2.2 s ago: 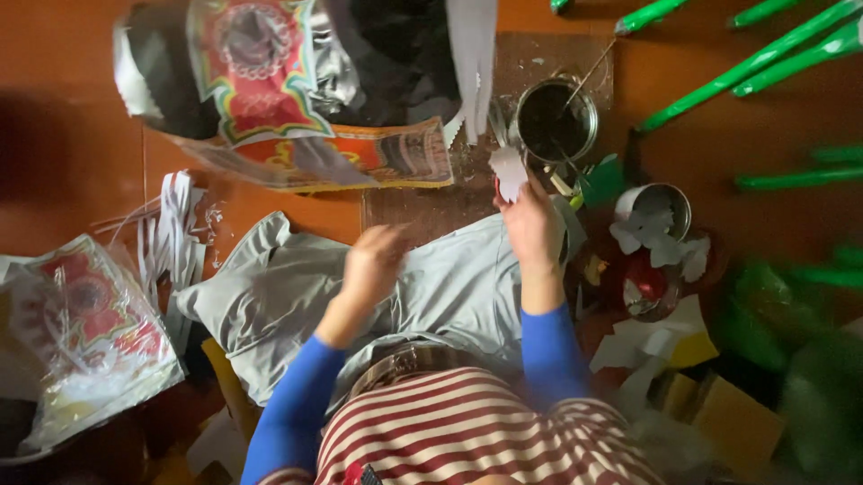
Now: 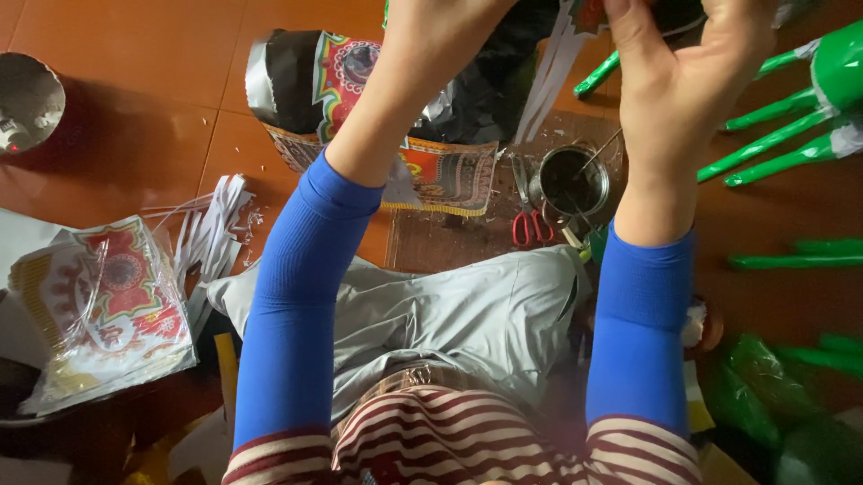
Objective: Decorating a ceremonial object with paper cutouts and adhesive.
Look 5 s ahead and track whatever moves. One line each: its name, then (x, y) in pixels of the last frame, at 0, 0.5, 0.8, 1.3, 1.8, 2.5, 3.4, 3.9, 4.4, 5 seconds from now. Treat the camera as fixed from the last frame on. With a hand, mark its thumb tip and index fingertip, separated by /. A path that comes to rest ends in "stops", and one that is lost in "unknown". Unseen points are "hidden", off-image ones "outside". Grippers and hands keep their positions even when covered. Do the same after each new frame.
black paper horse figure: (405, 108) (405, 108) (405, 108) (462, 100) (427, 102) (262, 59) (181, 105) (229, 137) stops
small dragon-face paper cutout: hidden (592, 8) (575, 7) (558, 6) (548, 6) hidden hidden hidden hidden hidden
yellow patterned paper panel with white back: hidden hidden hidden hidden hidden (397, 128) (380, 125) (408, 193) (453, 238) (452, 231)

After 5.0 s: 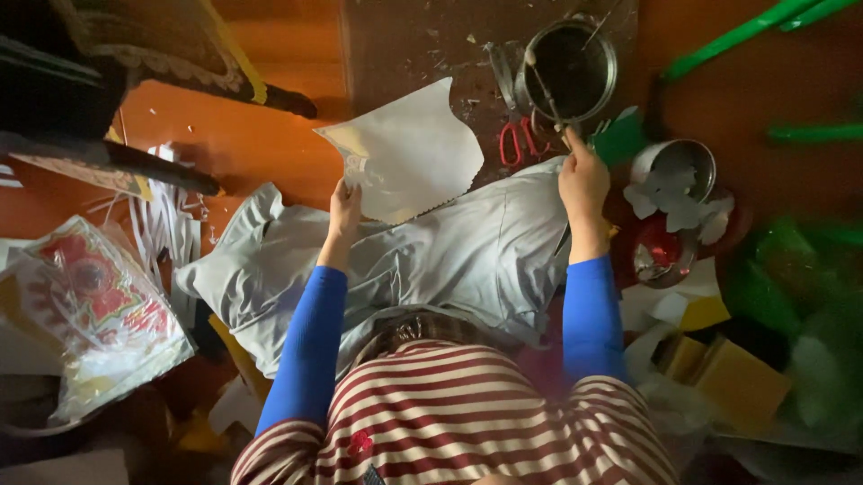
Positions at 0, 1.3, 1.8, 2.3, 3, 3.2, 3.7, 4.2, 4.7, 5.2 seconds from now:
yellow patterned paper panel with white back: (405, 154) (390, 156) (392, 152) (384, 151) (382, 148) (381, 145) (375, 163) (382, 170) (314, 245) (278, 219)
wooden glue stick: (545, 92) (373, 138) (336, 158) (370, 220) (438, 92) (455, 129) (573, 122) hidden hidden hidden
left hand: (360, 184)/(361, 173) (360, 196)/(342, 171) (355, 192)/(350, 175) (321, 182)/(353, 171) (340, 192)/(340, 166) (339, 192)/(339, 166) (325, 190)/(324, 163) (374, 198)/(354, 162) (259, 170)/(273, 149) (199, 186)/(208, 173)
right hand: (572, 154)/(570, 130) (420, 163)/(404, 150) (377, 182)/(360, 169) (413, 235)/(395, 225) (471, 126)/(464, 112) (497, 151)/(483, 136) (583, 138)/(584, 124) (347, 123)/(357, 118) (285, 256)/(279, 251) (262, 139)/(256, 136)

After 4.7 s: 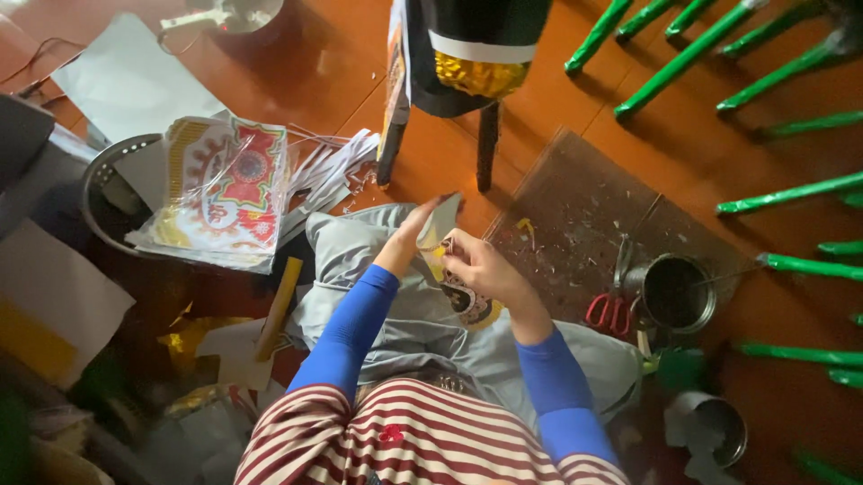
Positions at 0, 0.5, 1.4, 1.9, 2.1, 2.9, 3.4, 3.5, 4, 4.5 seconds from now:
yellow patterned paper panel with white back: (456, 269) (468, 236) (426, 131) (426, 122) (420, 125) (407, 105) (415, 111) (416, 107) (439, 110) (439, 127)
left hand: (440, 197)/(456, 193) (408, 177)/(418, 174) (359, 61)/(370, 63) (388, 31)/(390, 25) (388, 27)/(390, 26) (392, 13)/(394, 0) unknown
right hand: (444, 259)/(440, 254) (518, 189)/(512, 184) (517, 77)/(513, 65) (531, 50)/(517, 50) (534, 53)/(520, 48) (525, 84)/(515, 86) (523, 102)/(511, 107) (522, 105)/(509, 111) (505, 117)/(498, 113) (502, 134)/(498, 137)

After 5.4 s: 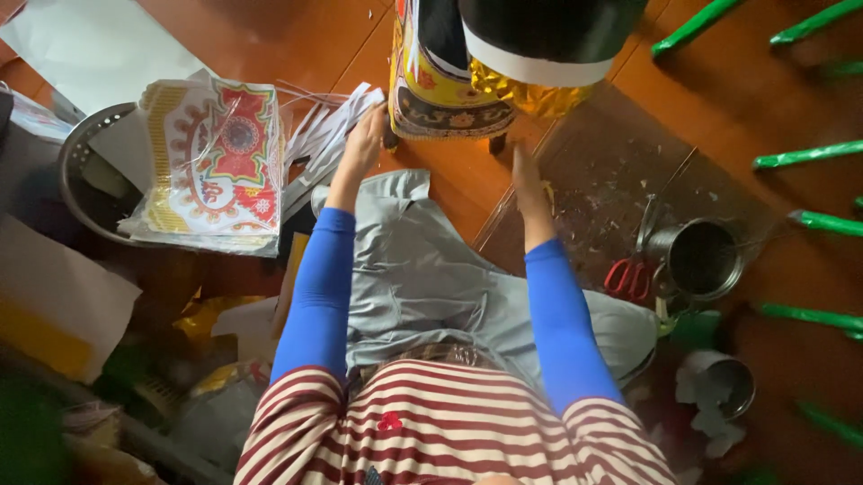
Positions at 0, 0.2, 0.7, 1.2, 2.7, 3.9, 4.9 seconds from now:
black paper horse figure: (499, 54) (509, 39) (512, 36) (517, 49) (450, 64) (503, 78) (499, 68)
yellow patterned paper panel with white back: (448, 108) (450, 108) (450, 116) (457, 111) (503, 173) stops
wooden glue stick: hidden hidden hidden hidden (659, 281) (607, 38) (710, 87)
left hand: (383, 114)/(386, 94) (402, 140)/(390, 103) (399, 127)/(395, 118) (404, 125)/(399, 113) (382, 175)/(382, 171) (520, 127)/(445, 21) (518, 115)/outside
right hand: (516, 143)/(508, 146) (492, 151)/(509, 128) (488, 143)/(497, 138) (500, 135)/(502, 137) (644, 303)/(650, 297) (559, 79)/(567, 51) (735, 170)/(734, 150)

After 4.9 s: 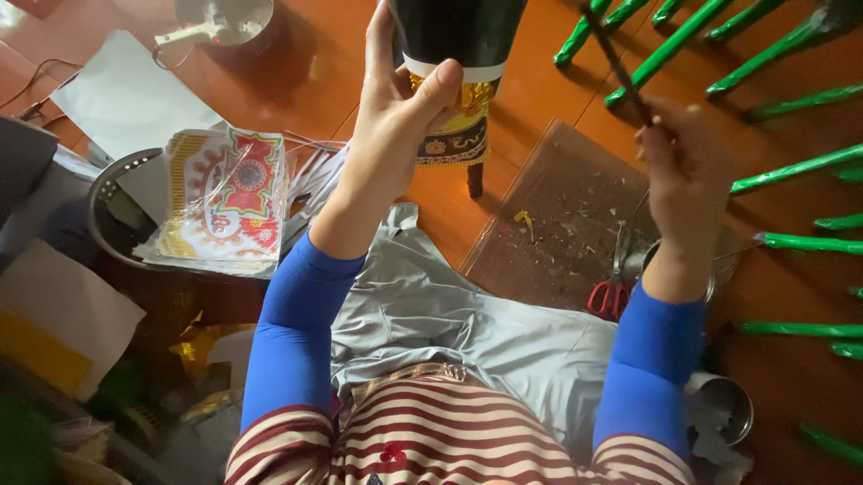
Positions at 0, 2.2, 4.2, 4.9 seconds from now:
black paper horse figure: (456, 74) (465, 68) (461, 77) (444, 88)
wooden glue stick: (616, 65) (604, 41) hidden (433, 59)
left hand: (448, 72)/outside (480, 79)/(426, 2) (436, 96)/(410, 14) (447, 119)/(445, 51)
right hand: (651, 130)/(646, 113) (723, 71)/(702, 63) unknown

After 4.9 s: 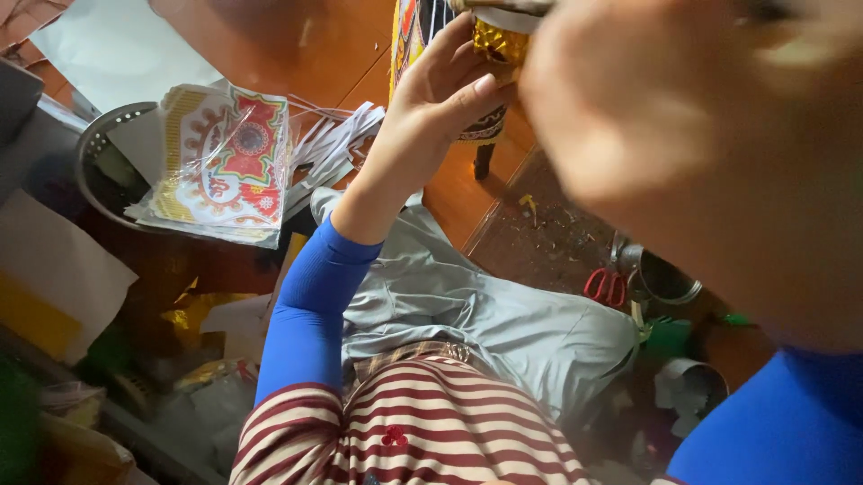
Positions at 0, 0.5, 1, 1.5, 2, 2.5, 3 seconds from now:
black paper horse figure: (472, 54) (488, 44) (482, 40) (475, 38) (477, 53) (478, 97) (478, 97)
wooden glue stick: (506, 5) (600, 68) (535, 83) (608, 92) (557, 58) (696, 263) (680, 287)
left hand: (489, 83)/(489, 8) (461, 60)/(481, 10) (428, 38)/(478, 17) (415, 24)/(476, 4) (428, 26)/(483, 18) (447, 82)/(472, 77) (405, 172)/(412, 170)
right hand: (753, 70)/(744, 11) (692, 121)/(696, 108) (532, 141)/(524, 121) (573, 153)/(583, 144) (565, 96)/(563, 93) (694, 289)/(699, 288) (689, 318)/(687, 316)

